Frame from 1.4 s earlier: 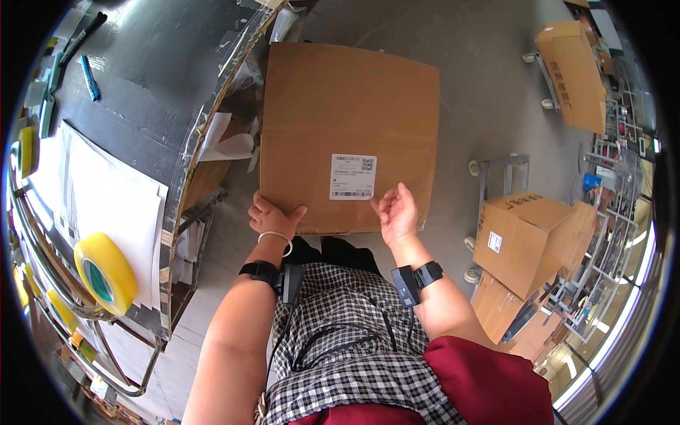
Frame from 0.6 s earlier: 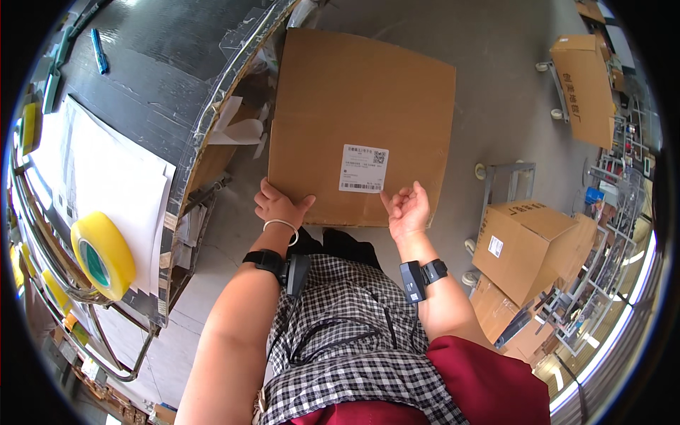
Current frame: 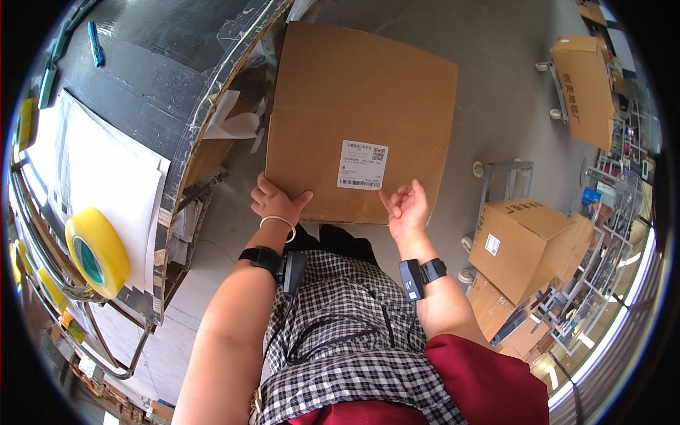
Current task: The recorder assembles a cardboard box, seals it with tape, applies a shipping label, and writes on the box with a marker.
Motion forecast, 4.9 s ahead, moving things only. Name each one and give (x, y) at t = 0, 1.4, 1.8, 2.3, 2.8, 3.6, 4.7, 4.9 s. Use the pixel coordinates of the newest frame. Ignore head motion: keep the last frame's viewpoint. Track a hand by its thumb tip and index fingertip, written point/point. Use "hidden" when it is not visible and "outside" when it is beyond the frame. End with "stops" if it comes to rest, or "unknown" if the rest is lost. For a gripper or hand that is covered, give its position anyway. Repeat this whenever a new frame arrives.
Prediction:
right hand: (416, 180)/(403, 192) (386, 192)/(389, 193) (390, 191)/(391, 191) (388, 190)/(388, 187) (391, 192)/(391, 189) (389, 188)/(388, 185) (380, 218)/(377, 187) (383, 254)/(384, 219)

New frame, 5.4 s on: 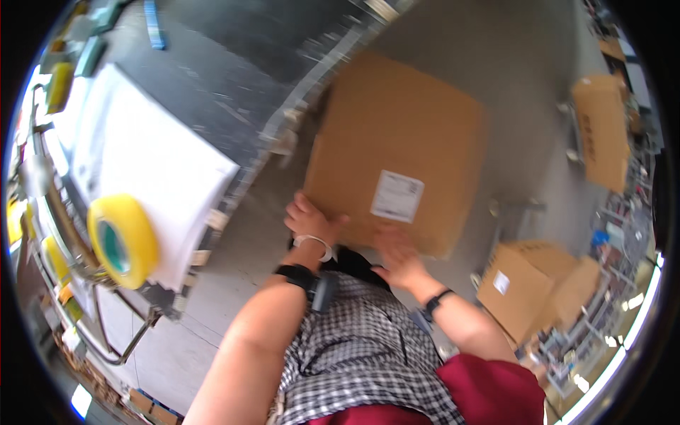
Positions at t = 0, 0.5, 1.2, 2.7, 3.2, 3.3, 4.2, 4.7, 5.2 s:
black marker pen: hidden outside outside (342, 246) (344, 254) (347, 260) (368, 260) (366, 264) (369, 267)
left hand: (342, 220)/(299, 192) (356, 217)/(309, 193) outside (325, 166)/(307, 149) (345, 163)/(320, 139) stops
right hand: (377, 265)/(384, 228) (404, 263)/(417, 230) (406, 276)/(408, 266) (329, 242)/(337, 236) (331, 238)/(336, 235) (333, 242)/(336, 238) (354, 240)/(359, 237) (351, 246)/(354, 243) (356, 248)/(360, 245)

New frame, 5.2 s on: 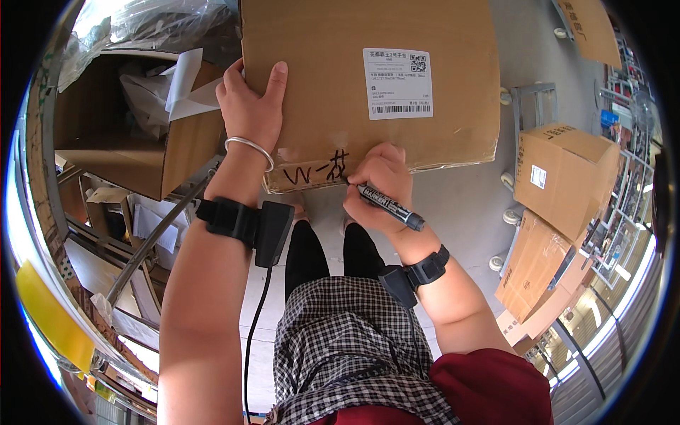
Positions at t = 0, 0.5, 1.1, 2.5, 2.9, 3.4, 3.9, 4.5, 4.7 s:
black marker pen: (389, 206) (400, 193) (405, 198) (417, 193) (428, 190) (427, 186) (431, 189) stops
right hand: (357, 186)/(361, 179) (370, 175)/(374, 166) (376, 175)/(381, 169) (386, 176)/(390, 169) (397, 172)/(406, 165) stops

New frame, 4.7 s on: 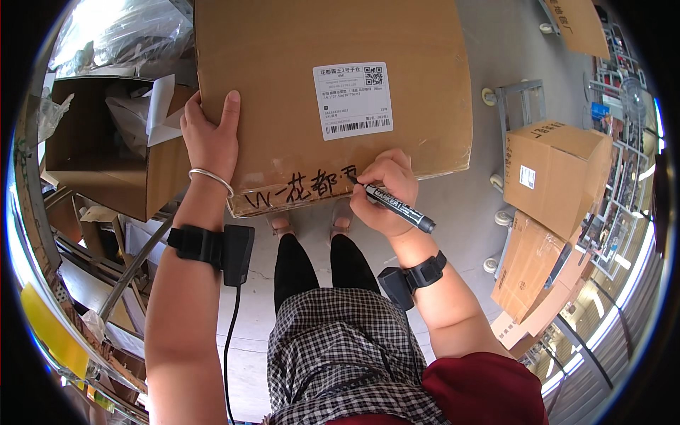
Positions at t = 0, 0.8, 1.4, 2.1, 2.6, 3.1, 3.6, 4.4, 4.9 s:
black marker pen: (396, 206) (396, 207) (391, 213) (394, 213) (399, 215) (399, 213) (401, 217) (414, 211) (423, 204)
right hand: (359, 189)/(367, 181) (363, 188)/(369, 182) (359, 195)/(364, 188) (360, 198)/(366, 193) (363, 199)/(370, 193) (366, 193)/(372, 188) (368, 198)/(372, 194) (381, 191)/(387, 186) (395, 183)/(402, 179)

